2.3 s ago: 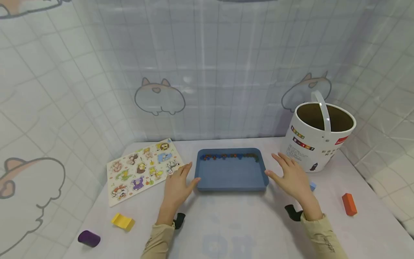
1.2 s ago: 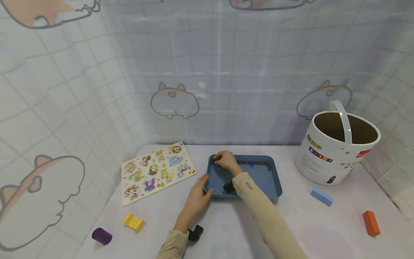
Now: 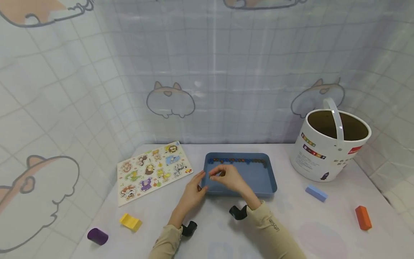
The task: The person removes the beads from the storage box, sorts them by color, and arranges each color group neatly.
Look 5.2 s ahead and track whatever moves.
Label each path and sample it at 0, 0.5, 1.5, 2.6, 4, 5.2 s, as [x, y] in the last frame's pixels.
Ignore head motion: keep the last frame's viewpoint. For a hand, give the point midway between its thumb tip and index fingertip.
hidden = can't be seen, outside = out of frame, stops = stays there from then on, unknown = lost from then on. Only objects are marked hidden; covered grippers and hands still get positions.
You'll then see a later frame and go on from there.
reddish-brown bead: [210, 178] [198, 211] stops
blue bead: hidden [211, 162] [211, 162] hidden [202, 217] [200, 227]
right hand: [205, 178] [193, 214] [209, 161] [204, 164] [197, 220] [210, 192]

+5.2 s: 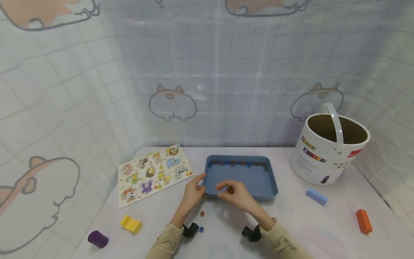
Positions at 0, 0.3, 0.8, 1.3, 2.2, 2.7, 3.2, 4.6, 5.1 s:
blue bead: hidden hidden hidden hidden hidden [216, 173] [209, 211] [210, 230] [210, 230]
right hand: [212, 194] [220, 178] [216, 157] [207, 165] [203, 164] [209, 171] [204, 213] [210, 179] [208, 163]

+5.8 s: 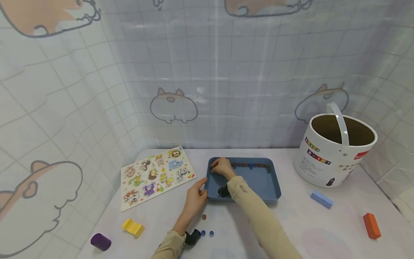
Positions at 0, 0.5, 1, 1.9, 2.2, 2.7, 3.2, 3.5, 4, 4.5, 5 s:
blue bead: hidden hidden [217, 162] [215, 189] [212, 206] [217, 228] [220, 235] stops
right hand: [205, 170] [206, 168] [212, 163] [209, 192] [207, 209] [212, 232] [214, 221] [216, 177] [211, 165] [206, 170] [206, 169]

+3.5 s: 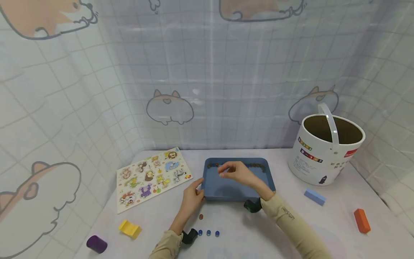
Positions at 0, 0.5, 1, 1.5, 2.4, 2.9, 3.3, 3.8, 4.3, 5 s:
reddish-brown bead: [209, 167] [209, 167] [209, 168] [209, 168] [209, 204] [208, 217] stops
right hand: [213, 176] [208, 165] [202, 170] [202, 169] [204, 206] [203, 219] [203, 222] [204, 201] [207, 155] [204, 168]

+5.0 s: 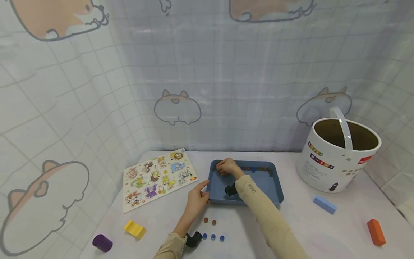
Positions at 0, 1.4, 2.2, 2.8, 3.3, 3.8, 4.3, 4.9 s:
dark brown bead: hidden [221, 180] [221, 222] stops
right hand: [210, 170] [214, 183] [216, 226] [216, 223] [221, 178] [215, 162] [211, 168] [210, 171]

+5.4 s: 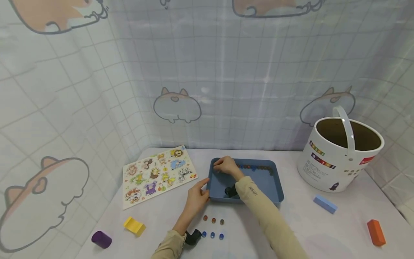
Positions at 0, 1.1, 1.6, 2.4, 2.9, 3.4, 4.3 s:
blue bead: hidden [228, 196] [229, 233] [231, 238] stops
right hand: [208, 168] [222, 199] [224, 236] [229, 214] [229, 162] [218, 158] [210, 167]

